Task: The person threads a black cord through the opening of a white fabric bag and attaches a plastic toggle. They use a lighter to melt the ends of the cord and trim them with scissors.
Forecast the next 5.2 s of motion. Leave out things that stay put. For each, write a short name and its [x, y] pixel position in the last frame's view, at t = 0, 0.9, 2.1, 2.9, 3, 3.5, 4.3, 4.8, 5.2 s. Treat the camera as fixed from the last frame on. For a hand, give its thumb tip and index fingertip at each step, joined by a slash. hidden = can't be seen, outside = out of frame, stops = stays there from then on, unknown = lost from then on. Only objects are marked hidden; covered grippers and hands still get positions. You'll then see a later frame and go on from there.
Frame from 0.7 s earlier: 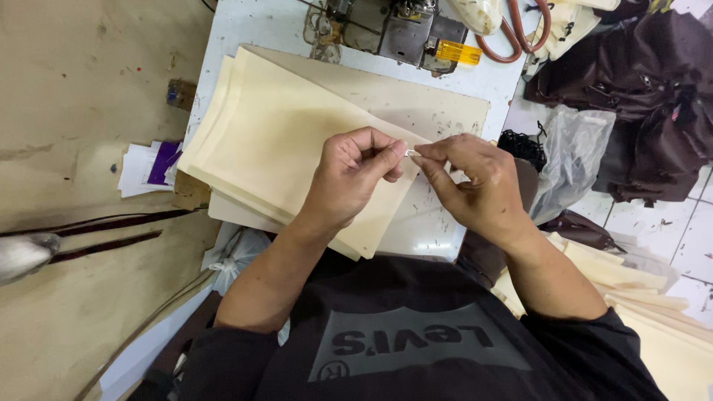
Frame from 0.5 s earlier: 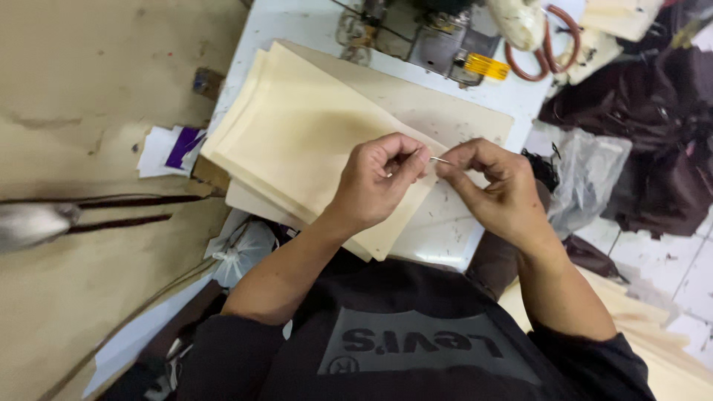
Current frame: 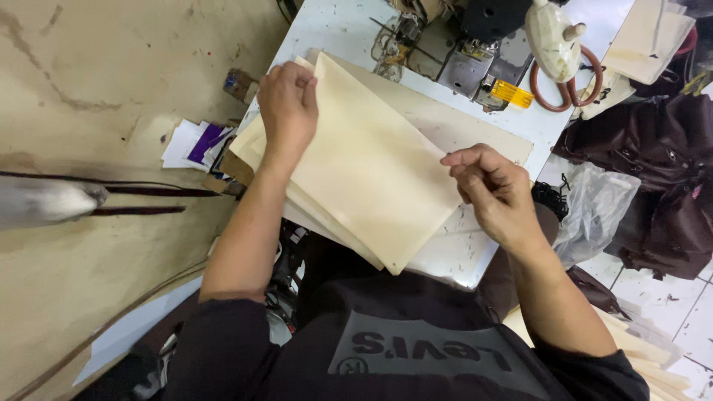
cream fabric bag: [362, 169] [450, 172] [533, 250] [509, 253] [515, 254] [520, 262] [511, 264] [510, 264] [511, 251]
black cord with metal pin: [448, 165] hidden hidden hidden hidden [540, 192] [518, 187] [523, 191] [574, 154]
left hand: [310, 81]/[309, 81] [459, 189]/[456, 190] [513, 191]/[504, 192] [509, 179]/[511, 186] [508, 177]/[514, 183] [522, 192]/[522, 191] [518, 192]/[517, 195] [515, 196]/[520, 195] [490, 179]/[484, 186]
right hand: [461, 166]/[447, 163] [493, 128]/[499, 125] [558, 185]/[554, 177] [535, 186]/[521, 211] [562, 182]/[531, 185] [552, 196]/[549, 192] [531, 198]/[526, 199] [534, 197]/[532, 201] [613, 124]/[582, 115]

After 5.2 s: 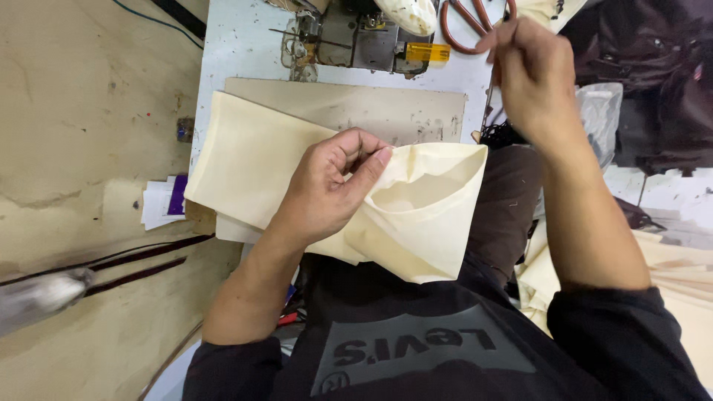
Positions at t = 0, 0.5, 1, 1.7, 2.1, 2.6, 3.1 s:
cream fabric bag: [421, 221] [154, 218] [284, 194] [277, 225] [274, 231] [271, 233] [268, 235]
scissors with red-brown handles: [472, 14] outside [485, 60] [388, 210] [417, 210] [398, 218] [392, 226]
black cord with metal pin: [489, 95] hidden hidden [486, 153] [489, 154] [474, 156] [480, 168]
left hand: [387, 155]/[390, 162] outside/[15, 142] [329, 125]/[317, 137] [357, 176]/[322, 172] [353, 189]/[328, 175] [337, 192]/[329, 189] [331, 190]/[327, 182]
right hand: [514, 51]/[480, 53] [448, 24]/[469, 5] [527, 61]/[521, 46] [529, 212]/[495, 132] [565, 190]/[504, 138] [537, 206]/[483, 141] [557, 197]/[499, 147]

